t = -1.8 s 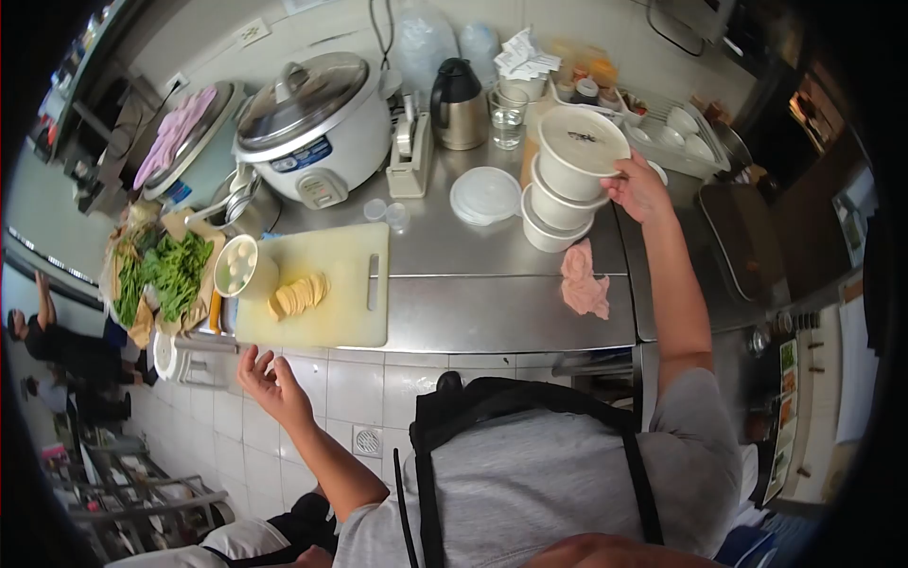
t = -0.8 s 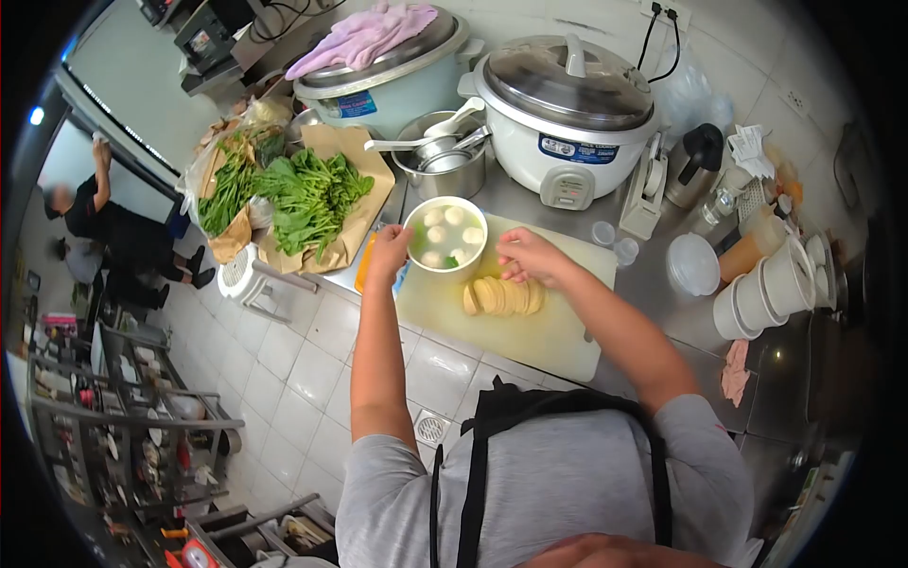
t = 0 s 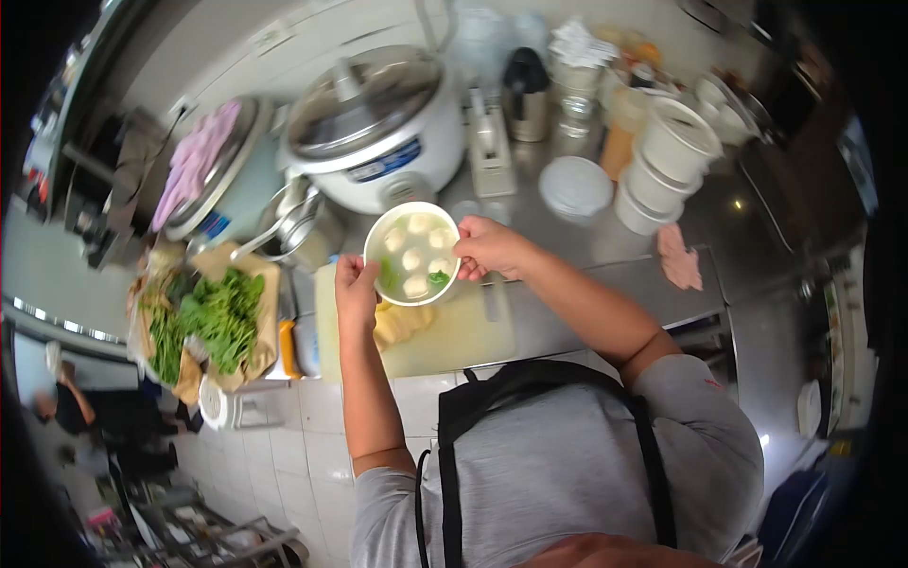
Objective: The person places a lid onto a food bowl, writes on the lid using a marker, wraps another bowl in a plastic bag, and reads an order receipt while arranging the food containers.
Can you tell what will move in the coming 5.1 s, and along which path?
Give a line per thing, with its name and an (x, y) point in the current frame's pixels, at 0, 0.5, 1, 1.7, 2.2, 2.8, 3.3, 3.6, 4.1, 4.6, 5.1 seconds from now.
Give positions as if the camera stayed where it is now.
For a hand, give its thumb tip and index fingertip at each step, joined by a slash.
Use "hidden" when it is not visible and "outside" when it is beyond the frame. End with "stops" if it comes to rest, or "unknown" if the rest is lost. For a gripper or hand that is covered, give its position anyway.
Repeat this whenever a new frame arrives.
white paper bowl of soup: (413, 254) (600, 259) (637, 255) (656, 258) stops
pink cleaning rag: (678, 258) (678, 258) (680, 242) (665, 308) (659, 314) (689, 248) stops
translucent round plastic lid: (575, 186) (575, 186) (575, 186) (575, 186) (575, 186) (568, 178) (597, 189) (600, 195) (643, 243) (642, 252) (637, 260)
translucent round plastic lid: hidden hidden hidden hidden hidden (563, 183) (586, 190) (568, 189) stops
left hand: (374, 260)/(368, 264) (563, 264)/(556, 264) (607, 271)/(599, 271) (639, 286)/(610, 267) (613, 244)/(605, 247) (583, 198)/(581, 193) (602, 198)/(603, 201) (576, 195)/(578, 199) (591, 187)/(586, 179) (634, 260)/(622, 227) (632, 266)/(612, 232)
right hand: (454, 251)/(458, 245) (629, 256)/(629, 252) (669, 246)/(669, 238) (683, 294)/(682, 289) (681, 293)/(681, 287) (711, 252)/(711, 246) (609, 217)/(611, 208) (627, 211)/(625, 210) (696, 251)/(694, 251) (693, 262)/(690, 267) (682, 255)/(681, 252)

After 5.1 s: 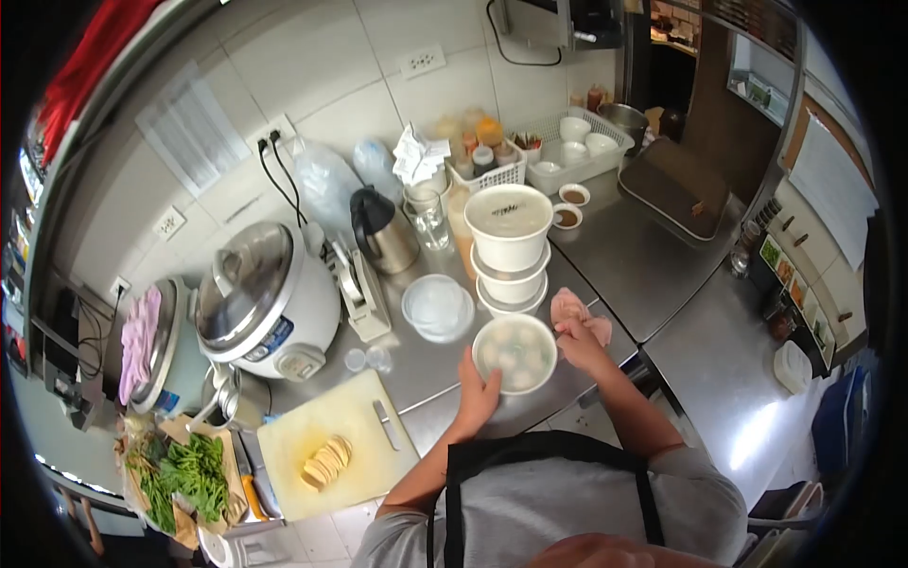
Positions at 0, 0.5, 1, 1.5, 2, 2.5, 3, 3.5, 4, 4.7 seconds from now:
translucent round plastic lid: (515, 354) (510, 351) (509, 352) (505, 354) stops
left hand: (497, 370)/(469, 346) (488, 362)/(477, 339) (479, 328)/(482, 321) (477, 333)/(481, 327) (488, 324)/(490, 324) (472, 333)/(474, 327) (473, 332)/(479, 328) (479, 328)/(487, 324) (445, 332)/(460, 327) (357, 326)/(365, 322)
right hand: (555, 334)/(556, 330) (535, 323)/(539, 319) (533, 324)/(537, 323) (512, 319)/(517, 317) (512, 319)/(515, 319) (513, 320)/(517, 321) (504, 320)/(506, 321) (498, 322)/(496, 320) (503, 317)/(500, 314) (356, 307)/(367, 308)

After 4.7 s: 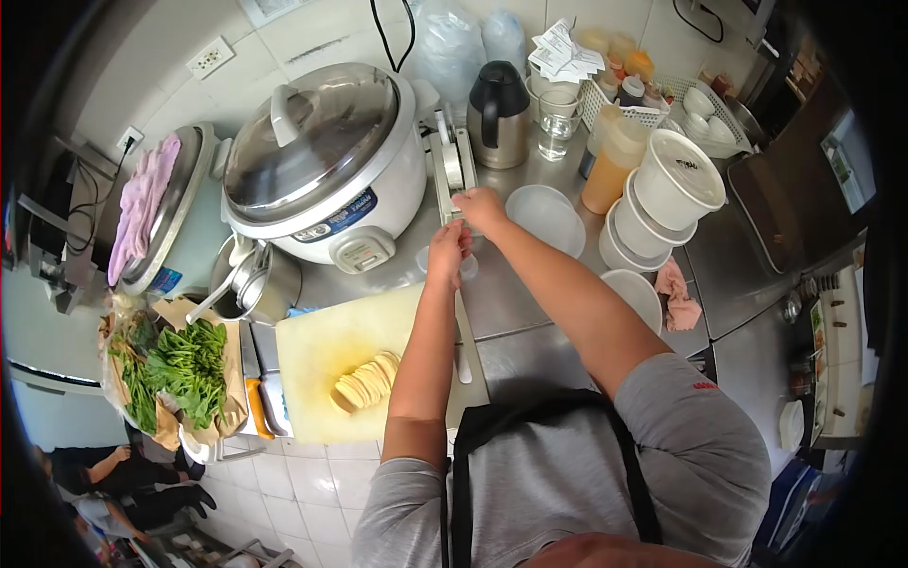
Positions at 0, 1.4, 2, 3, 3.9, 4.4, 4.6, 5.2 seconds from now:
white paper bowl of soup: (631, 301) (631, 301) (631, 301) (631, 301) (631, 301) (631, 301) (631, 301) (590, 304)
translucent round plastic lid: (633, 300) (633, 300) (633, 300) (633, 300) (633, 300) (633, 300) (633, 300) (592, 304)
left hand: (456, 223)/(465, 220) (604, 272)/(598, 279) (597, 261)/(616, 272) (499, 326)/(511, 314) (461, 222)/(451, 223) (525, 259)/(525, 267) (536, 271)/(536, 279) (537, 284)/(539, 269)
right hand: (455, 197)/(464, 202) (626, 362)/(622, 365) (619, 377)/(618, 371) (475, 197)/(483, 207) (502, 355)/(514, 364) (646, 345)/(661, 355) (618, 333)/(631, 340) (613, 344)/(624, 312)

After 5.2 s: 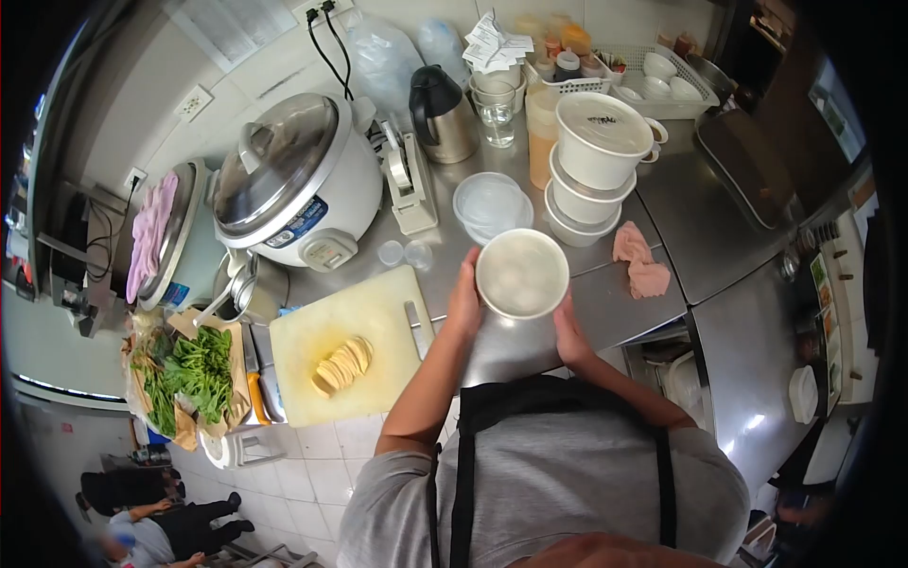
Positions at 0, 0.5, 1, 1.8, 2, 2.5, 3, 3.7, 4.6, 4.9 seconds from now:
white marker pen: hidden (389, 120) (387, 115) (571, 287) (601, 271) (545, 253) (543, 254) (553, 252) (562, 249) (573, 239)
black marker cap: hidden hidden hidden (530, 324) (532, 351) (468, 276) stops
left hand: (464, 260)/(475, 247) (407, 129)/(398, 127) (409, 125)/(395, 115) (540, 334)/(542, 320) (531, 362)/(531, 372) (490, 276)/(482, 278) stops
right hand: (552, 311)/(566, 280) (495, 301)/(507, 248) (500, 309)/(491, 258) (528, 309)/(535, 312) (582, 260)/(577, 274) (508, 263)/(518, 262) (510, 262)/(520, 266) (519, 263)/(530, 265) (530, 260)/(540, 262) (534, 248)/(543, 253)

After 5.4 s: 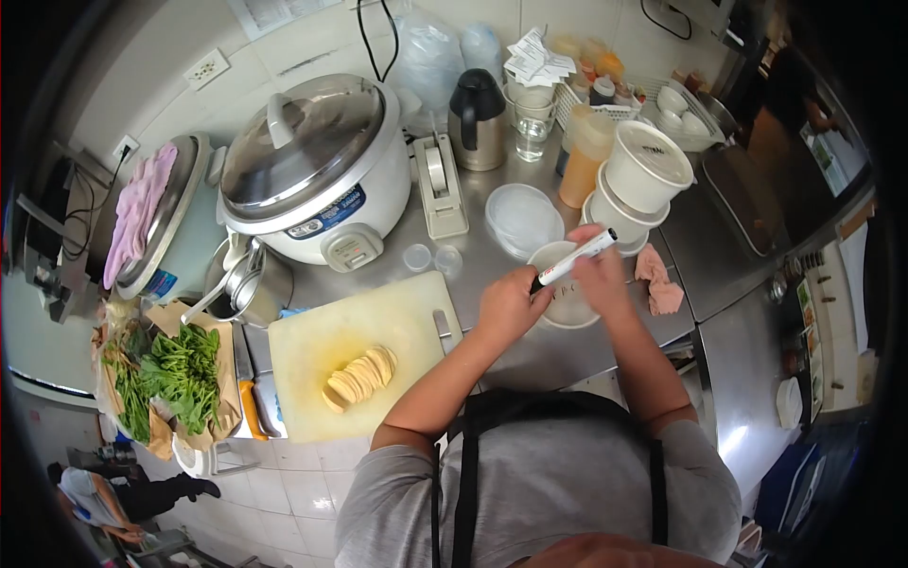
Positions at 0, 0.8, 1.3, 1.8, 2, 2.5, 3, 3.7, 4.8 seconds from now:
white marker pen: (575, 258) (432, 111) hidden hidden hidden hidden hidden hidden hidden
clear plastic bag: hidden hidden hidden hidden (421, 20) (413, 21) (364, 273) (605, 270) (671, 273)
left hand: (545, 292)/(535, 287) (410, 200)/(366, 166) (398, 203)/(375, 179) (426, 199)/(430, 191) (457, 238)/(459, 225) (361, 326)/(359, 314) (298, 232)/(352, 217) (519, 315)/(506, 322) (674, 264)/(660, 261)
right hand: (570, 249)/(575, 252) (418, 119)/(431, 114) (431, 43)/(442, 34) (473, 23)/(468, 17) (442, 23)/(441, 11) outside (532, 311)/(517, 310) (691, 205)/(680, 210) (677, 238)/(673, 234)

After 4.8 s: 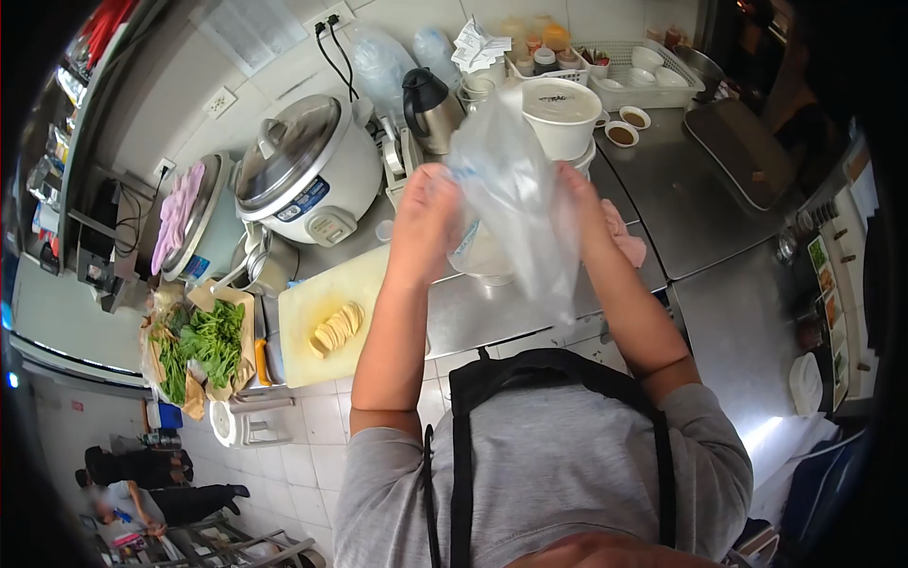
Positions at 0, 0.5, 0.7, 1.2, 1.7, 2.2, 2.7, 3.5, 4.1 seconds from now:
clear plastic bag: (514, 199) (478, 180) (461, 174) (421, 213) (403, 232) (434, 205) (431, 274) (501, 309) (506, 304)
left hand: (448, 179)/(453, 182) (365, 199)/(386, 193) (388, 232)/(400, 223) (333, 208)/(343, 216) (349, 206)/(355, 211) (380, 224)/(383, 231) (370, 265)/(377, 263) (486, 328)/(491, 295) (478, 302)/(461, 278)
right hand: (552, 171)/(545, 168) (467, 224)/(471, 186) (490, 199)/(492, 180) (449, 257)/(453, 229) (441, 266)/(453, 266) (522, 161)/(484, 149) (423, 295)/(404, 269) (520, 306)/(529, 291) (514, 243)/(523, 233)

